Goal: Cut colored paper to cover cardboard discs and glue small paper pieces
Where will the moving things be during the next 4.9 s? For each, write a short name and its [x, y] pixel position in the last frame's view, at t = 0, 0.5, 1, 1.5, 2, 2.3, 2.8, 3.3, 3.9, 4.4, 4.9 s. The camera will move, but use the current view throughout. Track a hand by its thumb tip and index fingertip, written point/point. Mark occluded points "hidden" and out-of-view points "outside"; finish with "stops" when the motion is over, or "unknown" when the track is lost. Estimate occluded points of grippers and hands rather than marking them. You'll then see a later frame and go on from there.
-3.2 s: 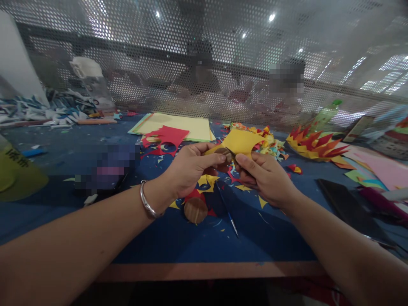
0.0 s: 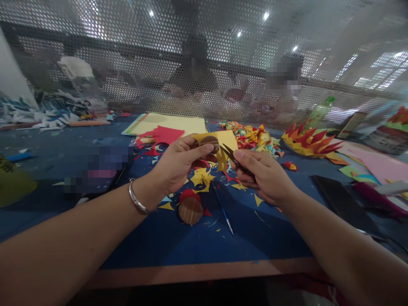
yellow paper sheet: [224, 143] [221, 143] [220, 140] [222, 139] [223, 139] [223, 138] [221, 138] [222, 137] [220, 136] [217, 136] [213, 139]
small cardboard disc: [210, 145] [214, 149] [217, 151] [218, 152] [218, 153] [218, 152] [218, 153] [218, 153] [215, 155] [214, 157] [215, 161]
left hand: [217, 146]/[217, 142] [222, 151]/[221, 145] [226, 154]/[218, 142] [227, 156]/[226, 151] [227, 156]/[225, 153] [228, 157]/[226, 151] [227, 157]/[226, 152] [225, 156]/[224, 153] [223, 158]/[225, 154] [222, 161]/[225, 158] [218, 165]/[223, 163]
right hand: [233, 150]/[236, 170] [234, 151]/[238, 170] [234, 149]/[238, 170] [233, 149]/[238, 169] [233, 151]/[238, 170] [233, 150]/[238, 169] [232, 151]/[240, 170] [233, 151]/[238, 169] [231, 156]/[239, 173] [228, 158]/[241, 174] [227, 161]/[241, 176]

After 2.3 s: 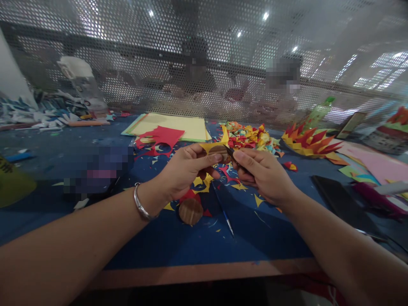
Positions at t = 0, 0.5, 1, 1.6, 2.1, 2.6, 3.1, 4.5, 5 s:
yellow paper sheet: [223, 139] [221, 139] [222, 137] [220, 137] [217, 136] [214, 139] hidden hidden hidden
small cardboard disc: [219, 153] [219, 153] [219, 153] [216, 155] [215, 158] [215, 162] [214, 161] [212, 161] [215, 164]
left hand: [229, 158]/[227, 152] [228, 158]/[227, 152] [225, 157]/[225, 153] [223, 159]/[226, 154] [223, 161]/[225, 158] [219, 165]/[224, 163] [219, 167]/[222, 163] [215, 169]/[217, 167] [222, 174]/[221, 172]
right hand: [234, 151]/[238, 170] [232, 152]/[240, 170] [233, 151]/[239, 170] [231, 156]/[240, 173] [229, 158]/[241, 174] [227, 162]/[242, 177] [227, 162]/[241, 177] [226, 162]/[240, 177] [221, 167]/[229, 168]

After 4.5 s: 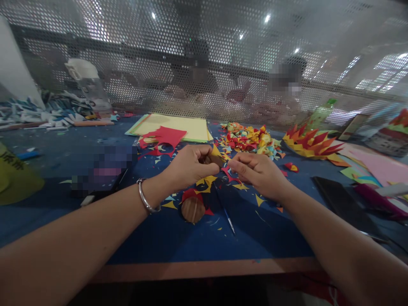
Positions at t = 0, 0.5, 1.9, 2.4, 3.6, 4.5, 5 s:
small cardboard disc: [214, 161] [218, 163] [218, 152] [223, 158] [221, 159] [221, 160] [218, 161]
left hand: [217, 169]/[219, 166] [224, 174]/[223, 172] [225, 152]/[222, 158] [230, 159]/[228, 166] [232, 161]/[225, 169] [225, 164]/[223, 168] [220, 165]/[219, 170]
right hand: [228, 162]/[242, 177] [223, 167]/[230, 168] [235, 151]/[233, 171] [235, 153]/[237, 174] [233, 157]/[242, 177] [232, 160]/[244, 178] [230, 160]/[242, 177]

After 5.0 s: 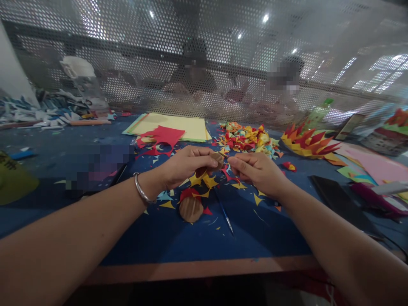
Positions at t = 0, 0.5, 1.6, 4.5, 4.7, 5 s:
yellow paper sheet: hidden [198, 161] hidden [186, 162] stops
small cardboard disc: [215, 160] hidden [206, 171] [199, 185] stops
small dark scissors: hidden hidden hidden [236, 162] [235, 165] [230, 170]
plastic cup of green drink: [11, 178] [11, 178] [11, 178] hidden outside outside
left hand: [218, 164]/[217, 169] [202, 139]/[199, 146] [216, 168]/[213, 170] unknown
right hand: [227, 159]/[240, 176] [228, 154]/[239, 169] [223, 159]/[238, 170] [221, 163]/[238, 170] [221, 165]/[238, 172] [218, 172]/[232, 178]

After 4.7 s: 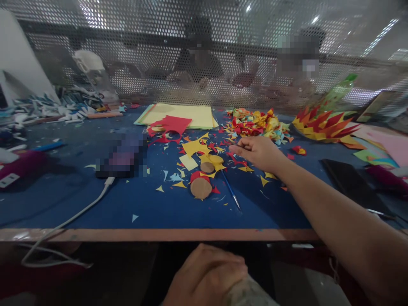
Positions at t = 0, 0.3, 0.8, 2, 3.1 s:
small dark scissors: [242, 148] [237, 153] [237, 156] stops
plastic cup of green drink: [249, 295] [271, 304] outside hidden [258, 305]
left hand: [238, 299]/[242, 265] [249, 292]/[256, 263] [250, 285]/[260, 262] unknown
right hand: [228, 148]/[245, 156] [225, 155]/[239, 161] [221, 161]/[238, 165] [222, 161]/[239, 164] [223, 162]/[236, 164]

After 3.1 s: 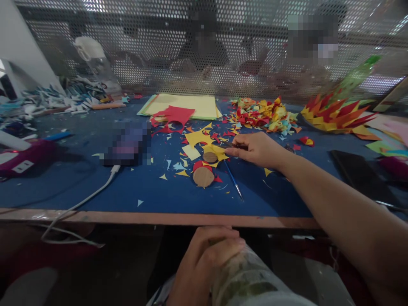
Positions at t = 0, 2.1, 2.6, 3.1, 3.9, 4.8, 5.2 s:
small dark scissors: [240, 146] [241, 145] [241, 146] [241, 147] [244, 147] [271, 146] [287, 146]
plastic cup of green drink: [255, 282] hidden hidden [55, 140] stops
yellow paper circle: [219, 150] [219, 150] [219, 150] [219, 150] [222, 136] [222, 136] [222, 151]
right hand: [225, 151]/[238, 154] [225, 151]/[241, 153] [226, 151]/[240, 153] [228, 151]/[242, 153] [236, 150]/[247, 150] [231, 146]/[230, 147] [232, 157]/[232, 160]

